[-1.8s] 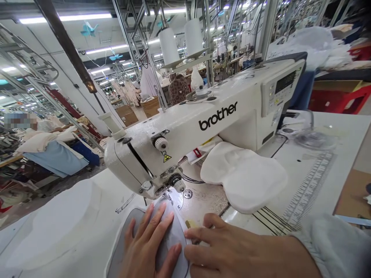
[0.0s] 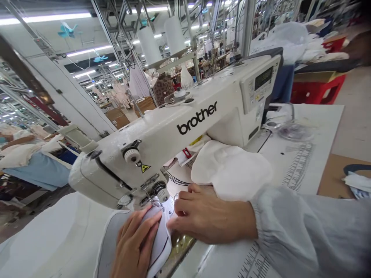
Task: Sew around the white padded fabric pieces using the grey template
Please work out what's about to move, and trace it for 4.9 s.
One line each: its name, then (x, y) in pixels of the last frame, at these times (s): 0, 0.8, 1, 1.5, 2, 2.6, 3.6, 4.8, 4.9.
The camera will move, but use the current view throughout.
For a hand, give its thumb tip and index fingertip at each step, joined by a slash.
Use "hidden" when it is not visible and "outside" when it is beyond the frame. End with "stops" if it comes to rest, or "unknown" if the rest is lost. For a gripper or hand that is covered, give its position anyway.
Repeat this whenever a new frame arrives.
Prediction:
grey template: (132, 247) (129, 253) (130, 254) (130, 257) (132, 254) (131, 252) (128, 255) (126, 258) (126, 257)
white padded fabric piece: (135, 247) (132, 255) (133, 256) (132, 259) (133, 257) (132, 253) (130, 256) (128, 260) (127, 259)
left hand: (153, 227)/(159, 215) (152, 229)/(159, 214) (151, 230)/(159, 216) (158, 232)/(162, 217) (156, 233)/(160, 217) (156, 230)/(158, 215) (145, 229)/(161, 218) (158, 223)/(159, 213) (157, 222)/(159, 212)
right hand: (178, 227)/(178, 227) (178, 235)/(178, 236) (179, 235)/(176, 238) (177, 238)/(179, 240) (176, 238)/(176, 241) (174, 236)/(182, 232) (177, 232)/(180, 234) (176, 235)/(177, 232) (176, 235)/(180, 232)

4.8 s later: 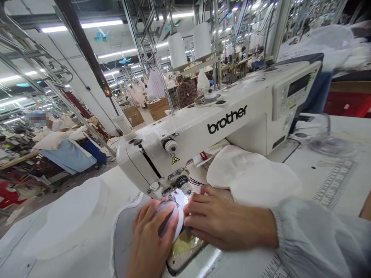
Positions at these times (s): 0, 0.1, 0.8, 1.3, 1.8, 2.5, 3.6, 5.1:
white padded fabric piece: (145, 242) (145, 242) (146, 235) (144, 240) (146, 241) (146, 239) (149, 239) (154, 242)
left hand: (172, 216)/(174, 207) (172, 215)/(173, 206) (163, 216)/(170, 203) (161, 219)/(169, 205) (162, 219)/(169, 205) (164, 219)/(173, 208) (163, 222)/(171, 207) (167, 222)/(170, 205)
right hand: (191, 229)/(192, 227) (191, 229)/(194, 227) (189, 226)/(190, 227) (187, 226)/(192, 226) (187, 221)/(194, 221) (191, 222)/(192, 223) (194, 218)/(195, 221) (193, 227)/(196, 229)

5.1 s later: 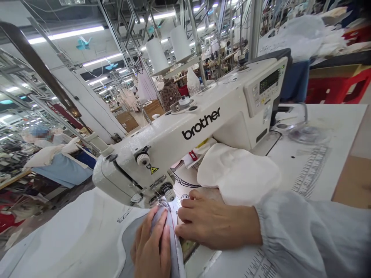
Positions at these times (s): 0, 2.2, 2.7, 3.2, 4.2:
grey template: (145, 249) hidden hidden outside outside
white padded fabric piece: (149, 250) (159, 257) (159, 253) (153, 255) (153, 240)
right hand: (185, 231)/(188, 232) (186, 242)/(191, 245) (186, 240)/(188, 245) (184, 244)/(186, 244) (184, 228)/(190, 231)

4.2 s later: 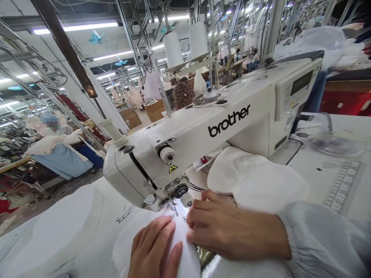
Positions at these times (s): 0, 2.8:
left hand: (174, 241)/(173, 224) (75, 234)/(67, 234)
right hand: (194, 238)/(200, 241) (187, 248)/(190, 252)

